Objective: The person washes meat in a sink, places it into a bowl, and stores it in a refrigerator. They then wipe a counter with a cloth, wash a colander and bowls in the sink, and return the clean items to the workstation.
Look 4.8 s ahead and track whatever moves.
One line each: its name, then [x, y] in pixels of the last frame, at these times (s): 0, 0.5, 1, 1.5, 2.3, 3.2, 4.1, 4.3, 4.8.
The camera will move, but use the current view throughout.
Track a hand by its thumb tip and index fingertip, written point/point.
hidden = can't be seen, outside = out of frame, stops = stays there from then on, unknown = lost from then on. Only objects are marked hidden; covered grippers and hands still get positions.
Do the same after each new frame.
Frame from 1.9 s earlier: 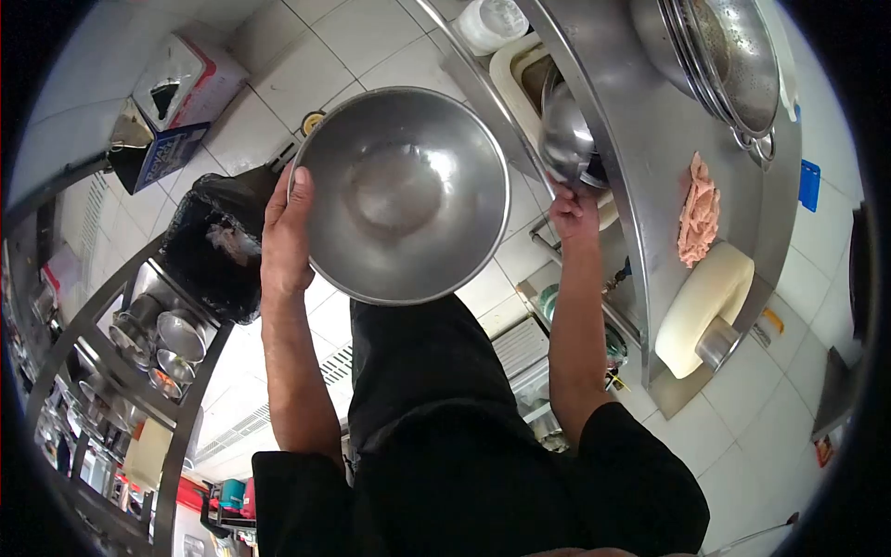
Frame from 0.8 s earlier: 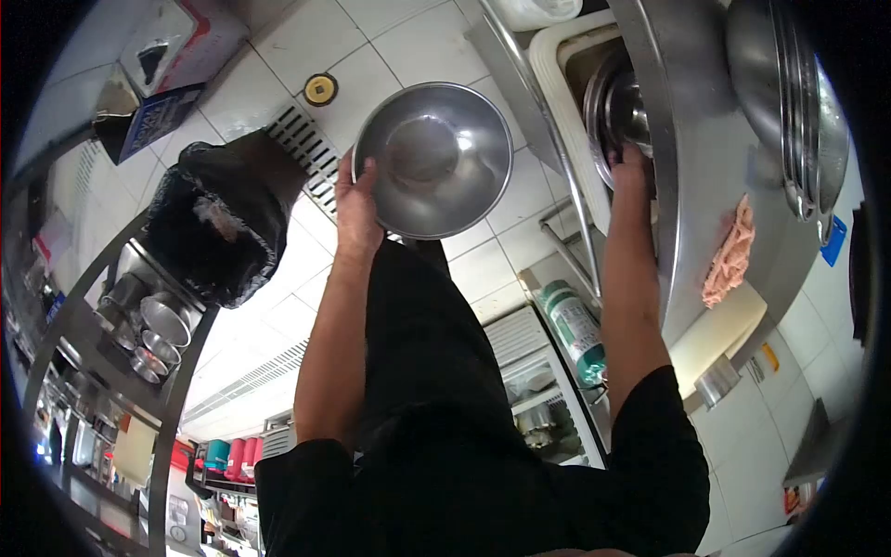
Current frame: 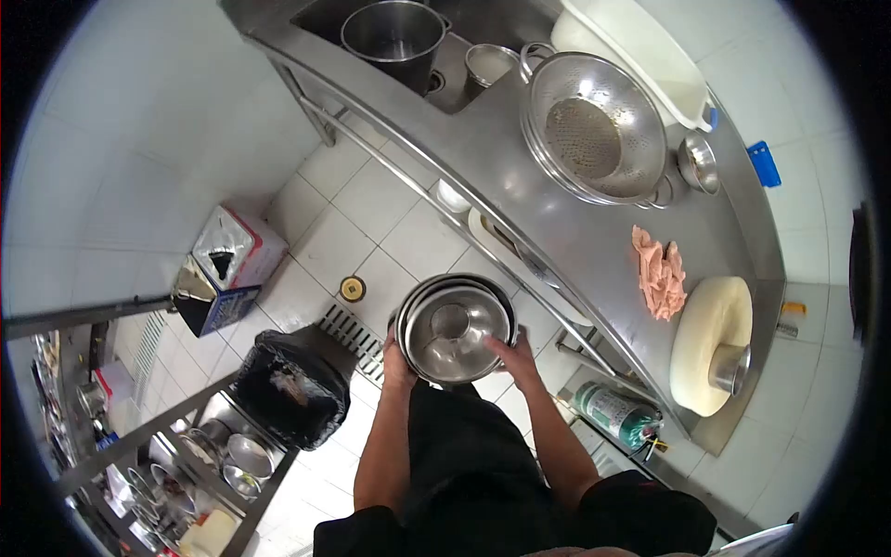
large steel mixing bowl: [454, 326] [533, 277] hidden hidden hidden hidden hidden hidden hidden
stack of small steel bowls: [455, 334] [539, 276] hidden hidden hidden hidden hidden hidden hidden
two-handled steel colander: [596, 125] [596, 125] [600, 127] [635, 107] outside outside outside outside outside
left hand: [406, 327]/[412, 316] [364, 278]/[376, 265] [546, 93]/[531, 81] [609, 30]/[598, 23] outside outside outside outside outside
right hand: [489, 340]/[502, 333] [537, 289]/[533, 282] [527, 287]/[513, 284] [639, 183]/[616, 170] outside outside outside outside [468, 7]/[475, 9]

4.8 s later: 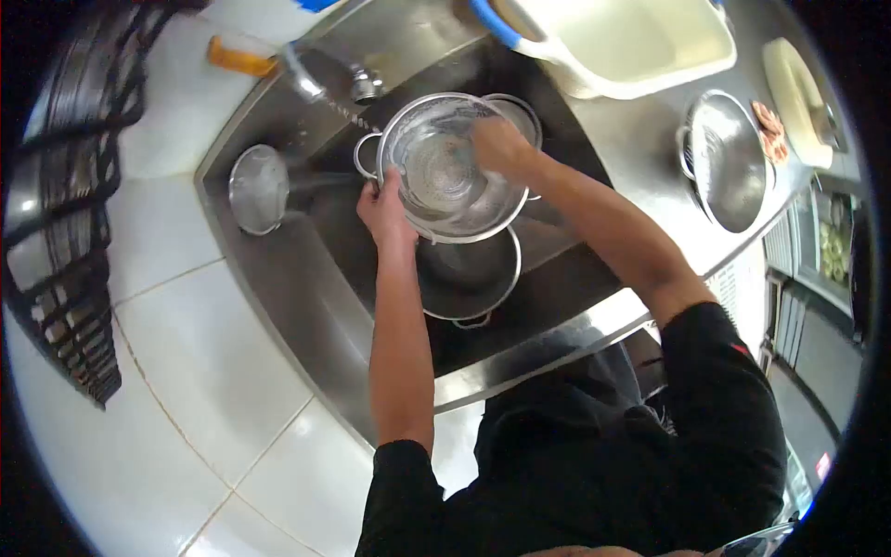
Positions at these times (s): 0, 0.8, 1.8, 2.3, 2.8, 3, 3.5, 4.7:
two-handled steel colander: [452, 167] [503, 130] stops
two-handled steel colander: [727, 160] [727, 160] [397, 312] [378, 314] [407, 209] [438, 196] [455, 179] [428, 152]
silver-green scouring sponge: [480, 143] [599, 254] [459, 172] [256, 194] [377, 217] [445, 153] [463, 145] [447, 173]
left hand: [395, 167]/[395, 171] [473, 137]/[456, 136] [386, 362]/[380, 346] [388, 363]/[387, 352] [392, 258]/[390, 251] [404, 239]/[403, 229] [416, 217]/[413, 205] [390, 195]/[385, 184]
right hand: [473, 178]/[469, 164] [606, 251]/[600, 246] [469, 135]/[450, 137] [253, 185]/[249, 179] [392, 222]/[390, 205] [430, 187]/[431, 176] [450, 171]/[452, 160] [449, 162]/[446, 156]

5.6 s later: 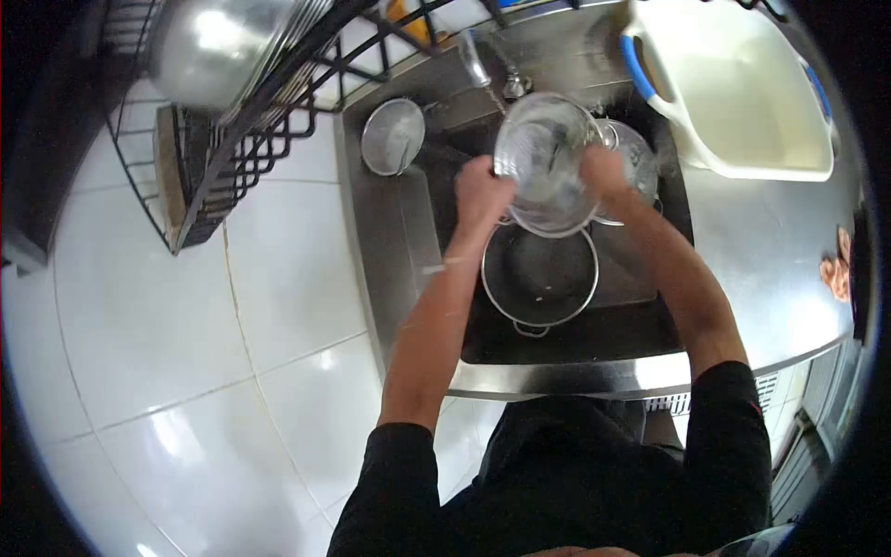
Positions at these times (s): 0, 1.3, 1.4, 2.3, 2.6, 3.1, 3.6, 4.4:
two-handled steel colander: [548, 164] [514, 182] [489, 189] [473, 210] [478, 208] [503, 193] [542, 166] [563, 196]
silver-green scouring sponge: [585, 162] [597, 144] [611, 131] [462, 130] [397, 138] stops
left hand: [504, 180]/[503, 173] [469, 219]/[468, 211] [450, 232]/[449, 222] [450, 251]/[448, 242] [454, 250]/[450, 240] [473, 224]/[473, 216] [501, 176]/[501, 175] [523, 167]/[519, 168]
right hand: [585, 173]/[586, 168] [570, 147]/[580, 146] [594, 117]/[594, 118] [422, 153]/[435, 120] [438, 121]/[454, 108] [504, 108]/[523, 107] [527, 216]/[540, 205] [612, 218]/[616, 207]

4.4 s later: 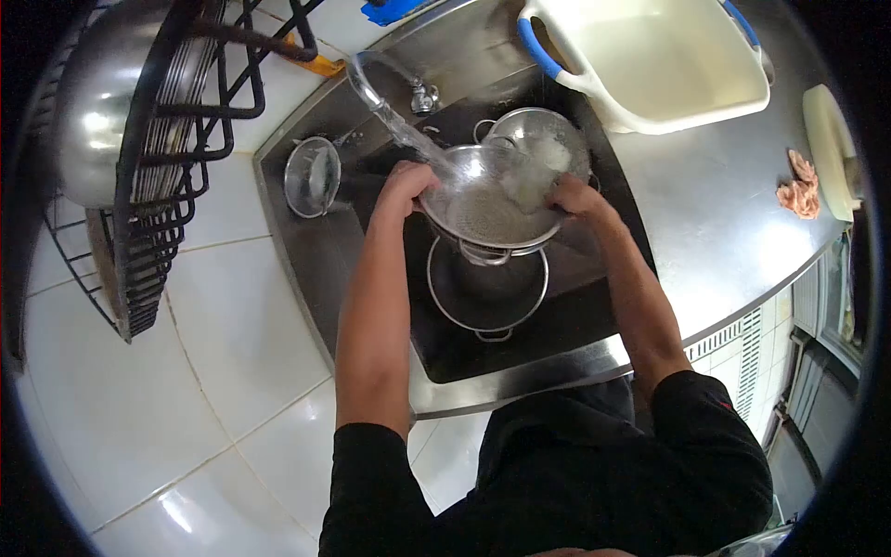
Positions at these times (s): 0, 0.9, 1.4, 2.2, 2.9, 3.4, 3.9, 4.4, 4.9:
two-handled steel colander: [543, 142] [543, 142] [543, 142] [543, 157] [528, 168] [493, 184] [513, 163] [474, 177] [483, 155]
two-handled steel colander: [491, 196] [454, 181] [479, 196] [456, 165] [386, 168] [351, 227] [338, 256] [341, 255] [334, 263]
left hand: [443, 178]/[440, 180] [400, 190]/[400, 190] [434, 161]/[430, 154] [408, 158]/[401, 160] [370, 203]/[360, 183] [329, 275]/[314, 252] [317, 297]/[302, 279] [310, 300]/[292, 286] [290, 309]/[269, 300]
right hand: [548, 206]/[549, 193] [514, 198]/[522, 180] [527, 202]/[531, 193] [554, 187]/[554, 191] [565, 191]/[568, 198] [544, 208]/[547, 209] [519, 213]/[520, 205] [508, 214]/[508, 208] [506, 204]/[507, 208]

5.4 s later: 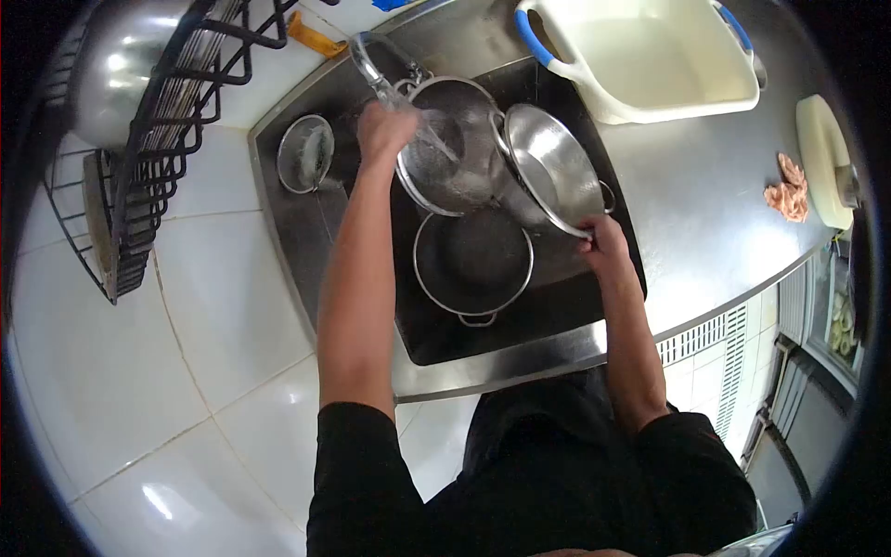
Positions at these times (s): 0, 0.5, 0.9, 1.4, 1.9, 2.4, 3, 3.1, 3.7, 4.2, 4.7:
two-handled steel colander: [553, 170] [497, 160] [450, 162] [398, 169] [489, 92] [495, 147] [429, 166] [463, 149] [543, 79] [580, 161] [684, 249]
two-handled steel colander: [451, 145] [404, 234] [371, 264] [407, 262] [481, 174] [358, 187] [261, 225] [287, 218] [474, 134] [464, 194] [607, 220]
left hand: [404, 120]/[393, 111] [352, 230]/[348, 226] [329, 272]/[317, 277] [349, 254]/[345, 258] [437, 137]/[422, 134] [346, 204]/[332, 196] [250, 259]/[240, 258] [275, 242]/[252, 233] [454, 117]/[447, 103] [480, 182]/[486, 161] [533, 264]/[498, 225]
right hand: [586, 218]/[585, 220] [551, 164]/[548, 164] [462, 124]/[465, 126] [390, 117]/[401, 113] [485, 59]/[490, 44] [541, 141]/[544, 137] [469, 147]/[470, 147] [506, 126]/[510, 129] [424, 100]/[434, 95] [629, 201]/[615, 147] [716, 310]/[715, 296]

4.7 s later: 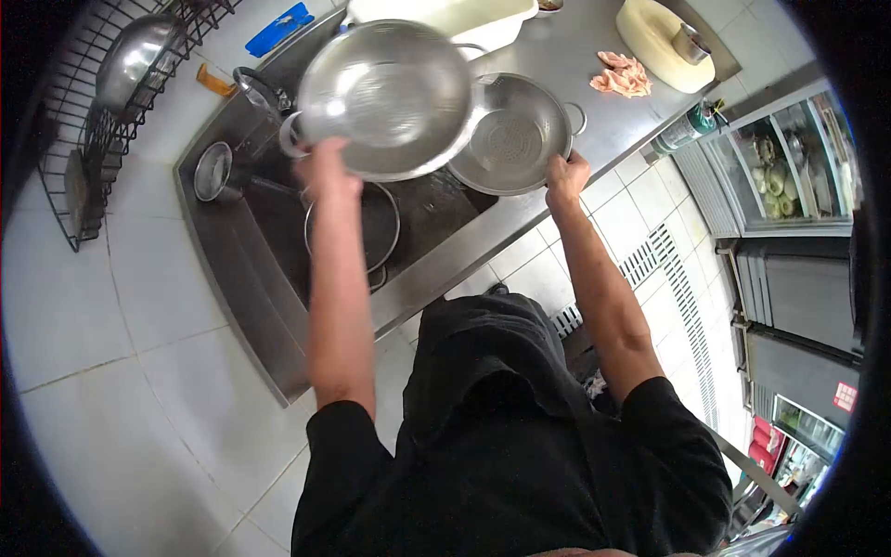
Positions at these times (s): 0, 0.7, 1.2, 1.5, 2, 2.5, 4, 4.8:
two-handled steel colander: [511, 135] [530, 144] [528, 147] [522, 152] [334, 129] [312, 129] [366, 126] [371, 136]
two-handled steel colander: [387, 100] [535, 139] [533, 143] [527, 147] [324, 123] [307, 125] [309, 120] [373, 129]
left hand: [343, 140]/[320, 130] [281, 111]/[285, 111] [276, 102]/[284, 100] [302, 104]/[285, 104] [287, 121]/[267, 112] [346, 119]/[343, 106] [274, 135]/[275, 135] [278, 116]/[287, 128]
right hand: [557, 159]/[553, 152] [574, 165]/[577, 161] [567, 172]/[571, 165] [573, 172]/[572, 168] [369, 121]/[371, 119] [349, 121]/[349, 122] [386, 101]/[389, 97] [408, 125]/[409, 128]

